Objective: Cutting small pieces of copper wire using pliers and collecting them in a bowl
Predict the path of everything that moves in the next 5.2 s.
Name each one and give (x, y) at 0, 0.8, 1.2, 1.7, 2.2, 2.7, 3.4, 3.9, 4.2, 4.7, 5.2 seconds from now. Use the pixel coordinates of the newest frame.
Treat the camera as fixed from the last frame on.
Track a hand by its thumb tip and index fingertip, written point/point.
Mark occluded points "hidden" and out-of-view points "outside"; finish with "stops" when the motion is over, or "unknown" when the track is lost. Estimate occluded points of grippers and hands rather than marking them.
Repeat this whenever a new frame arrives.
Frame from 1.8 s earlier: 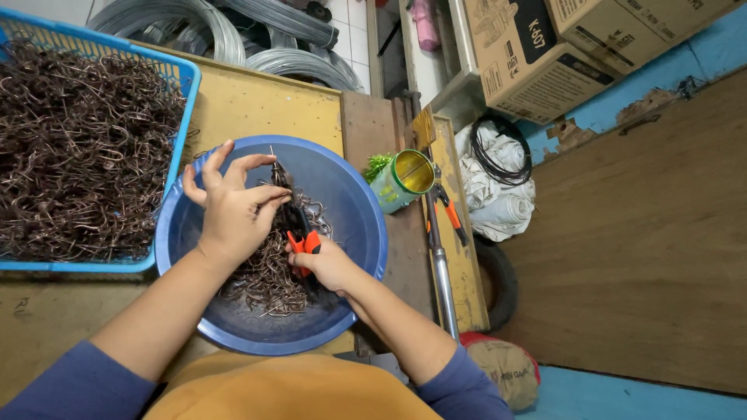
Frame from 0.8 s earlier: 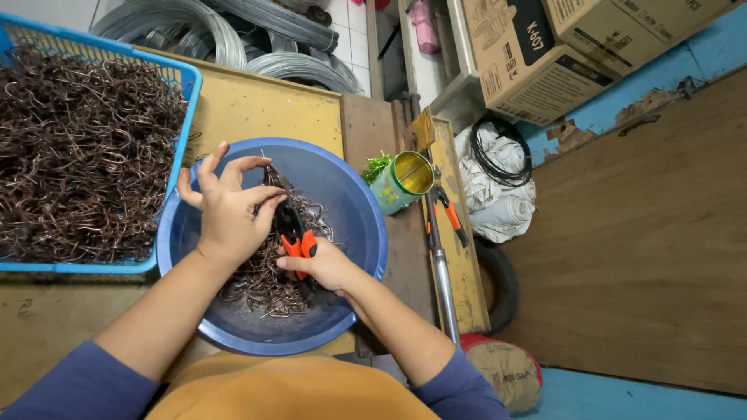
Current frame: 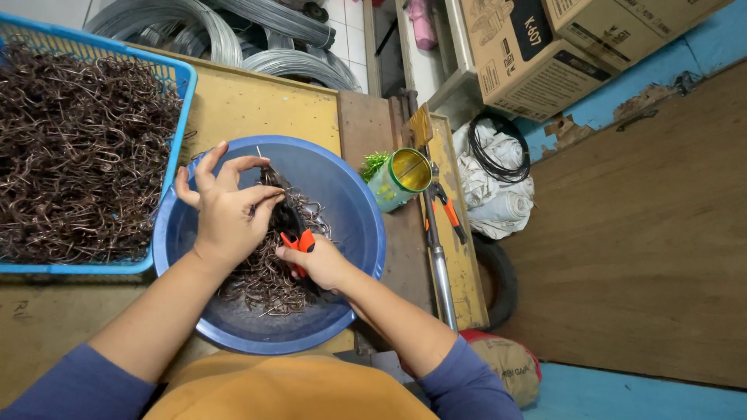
orange-handled cutting pliers: (291, 224) (289, 225) (299, 215) (337, 212) (344, 205) (312, 211) (313, 209) (314, 207) (313, 207) stops
left hand: (280, 194)/(278, 193) (278, 194)/(275, 194) (279, 193)/(276, 192) (280, 197)/(277, 195) (292, 233)/(295, 215) (194, 166)/(182, 142) (79, 131)/(79, 122) (85, 132)/(82, 117) (85, 135)/(87, 119) (90, 141)/(68, 127) (46, 167)/(28, 168)
right hand: (278, 253)/(286, 258) (276, 251)/(284, 256) (281, 243)/(284, 244) (319, 244)/(308, 223) (328, 238)/(322, 218) (314, 246)/(308, 211) (318, 246)/(300, 220) (318, 243)/(299, 214) (318, 244)/(301, 226) (314, 246)/(299, 227) (315, 247)/(305, 203)

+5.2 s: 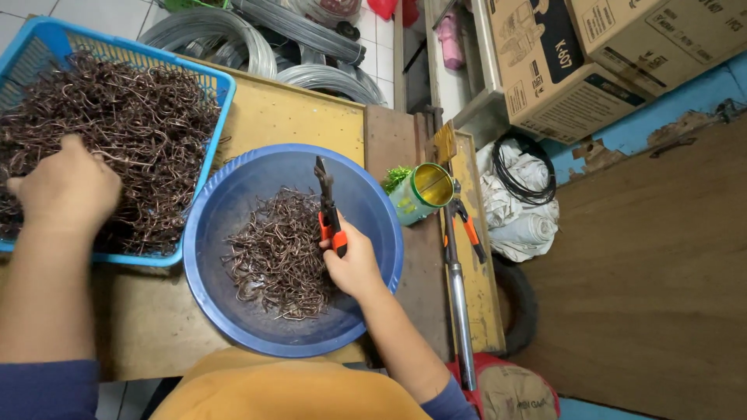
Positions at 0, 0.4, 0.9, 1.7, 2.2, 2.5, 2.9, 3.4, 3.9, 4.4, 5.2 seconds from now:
small copper wire piece: hidden (276, 171) (298, 193) (299, 191) (292, 176) (308, 171) (311, 174) (310, 167) (304, 172) stops
left hand: (96, 160)/(80, 160) (258, 160)/(266, 161) (289, 194)/(295, 195) (285, 193)/(287, 192) (286, 188)/(294, 188) (310, 193)/(311, 189) (314, 194)/(303, 199) (311, 185)/(305, 182) (302, 172)/(290, 181) (298, 171)/(289, 183) (299, 174)/(290, 190)
right hand: (333, 252)/(326, 208) (332, 252)/(322, 241) (332, 249)/(323, 231) (333, 247)/(327, 225) (335, 248)/(326, 226) (336, 247)/(329, 229) (336, 249)/(331, 236) (338, 252)/(336, 240) (341, 254)/(337, 240) (337, 259)/(343, 202) (334, 262)/(348, 204)

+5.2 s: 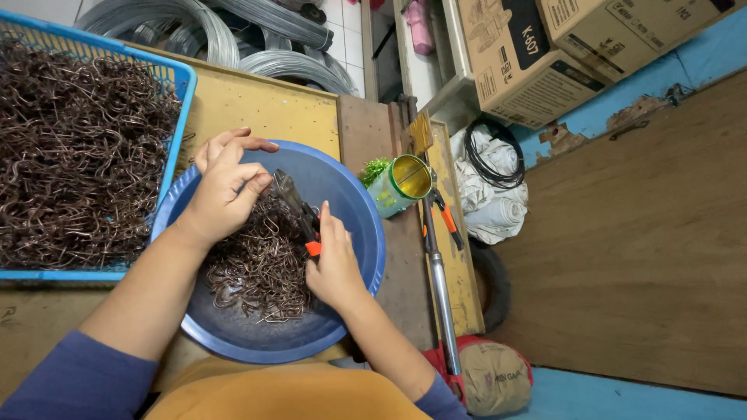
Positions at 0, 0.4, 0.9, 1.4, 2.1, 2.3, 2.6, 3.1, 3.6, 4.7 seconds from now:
right hand: (314, 263)/(326, 203) (309, 263)/(313, 215) (307, 265)/(307, 223) (308, 256)/(305, 230) (281, 242)/(285, 237) (277, 250)/(288, 246) (278, 253)/(289, 244) (278, 255)/(283, 242) (296, 255)/(288, 225) (297, 246)/(295, 239)

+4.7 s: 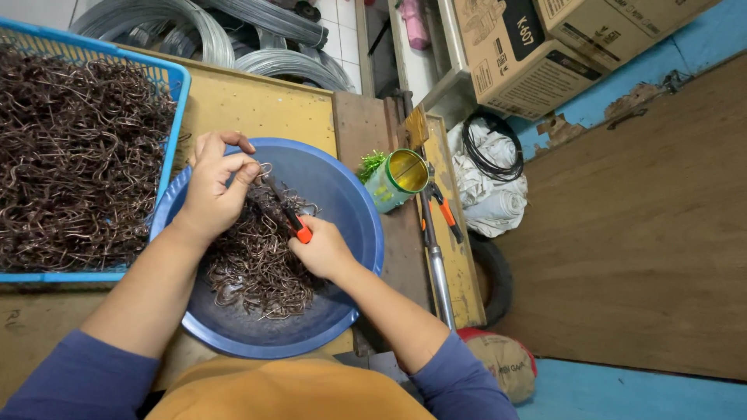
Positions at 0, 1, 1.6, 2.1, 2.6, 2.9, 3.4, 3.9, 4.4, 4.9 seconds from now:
orange-handled cutting pliers: (291, 216) (323, 203) (312, 207) (308, 208) (311, 209) (309, 209) (309, 209) (311, 207) (314, 206) (306, 210)
small copper wire piece: (264, 169) (283, 199) hidden hidden hidden hidden hidden hidden hidden hidden
left hand: (256, 163)/(254, 181) (283, 193)/(281, 207) (228, 151)/(214, 122) (116, 170)/(88, 146) (143, 160)/(122, 143) (148, 165)/(130, 143) (126, 119)/(163, 138) (267, 191)/(267, 183) (266, 189)/(274, 184) (269, 192)/(261, 169)
right hand: (295, 243)/(293, 235) (313, 230)/(319, 201) (308, 232)/(308, 200) (308, 235)/(307, 203) (311, 235)/(311, 203) (312, 237)/(307, 207) (311, 235)/(307, 206) (308, 234)/(309, 208) (311, 234)/(317, 208) (311, 239)/(318, 212)

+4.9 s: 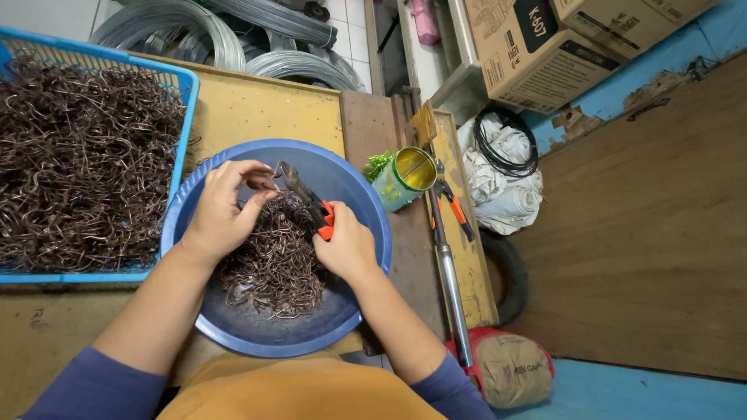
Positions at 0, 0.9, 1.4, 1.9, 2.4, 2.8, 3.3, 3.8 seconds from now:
left hand: (276, 191)/(268, 169) (281, 198)/(246, 160) (265, 188)/(261, 176) (266, 185)/(261, 170) (263, 183)/(260, 174) (261, 180)/(259, 173) (277, 192)/(272, 171) (268, 187)/(266, 189)
right hand: (319, 238)/(326, 211) (318, 240)/(322, 217) (313, 242)/(317, 219) (313, 243)/(316, 220) (308, 247)/(315, 220) (309, 246)/(320, 215) (316, 243)/(324, 216) (315, 244)/(328, 209)

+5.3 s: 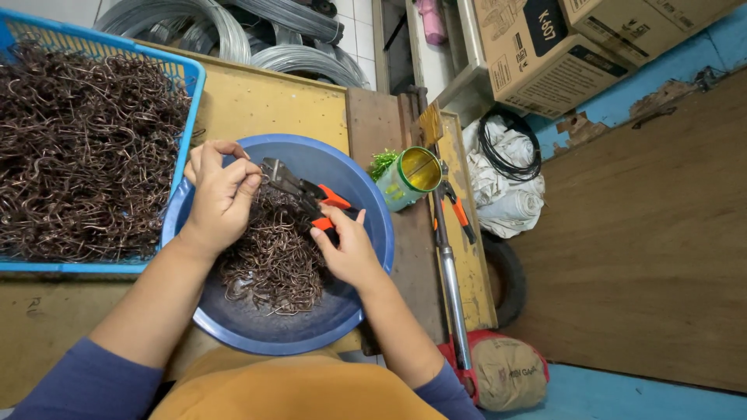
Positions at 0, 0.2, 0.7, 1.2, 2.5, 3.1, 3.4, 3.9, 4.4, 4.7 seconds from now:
orange-handled cutting pliers: (312, 199) (312, 198) (311, 200) (309, 200) (308, 210) (308, 215) (304, 216) (303, 214) (325, 200) (322, 200)
left hand: (259, 174)/(255, 182) (258, 174)/(253, 184) (260, 180)/(254, 186) (263, 181)/(258, 184) (261, 184)/(256, 188) (267, 189)/(261, 192) (262, 188)/(258, 190) (256, 181)/(254, 186) (254, 177)/(254, 185) (287, 214)/(296, 199)
right hand: (314, 230)/(317, 214) (315, 228)/(318, 213) (313, 231)/(316, 218) (310, 233)/(316, 220) (319, 247)/(322, 228) (312, 248)/(313, 207) (311, 249)/(308, 223) (306, 241)/(312, 231) (322, 227)/(325, 217) (320, 228)/(322, 228)

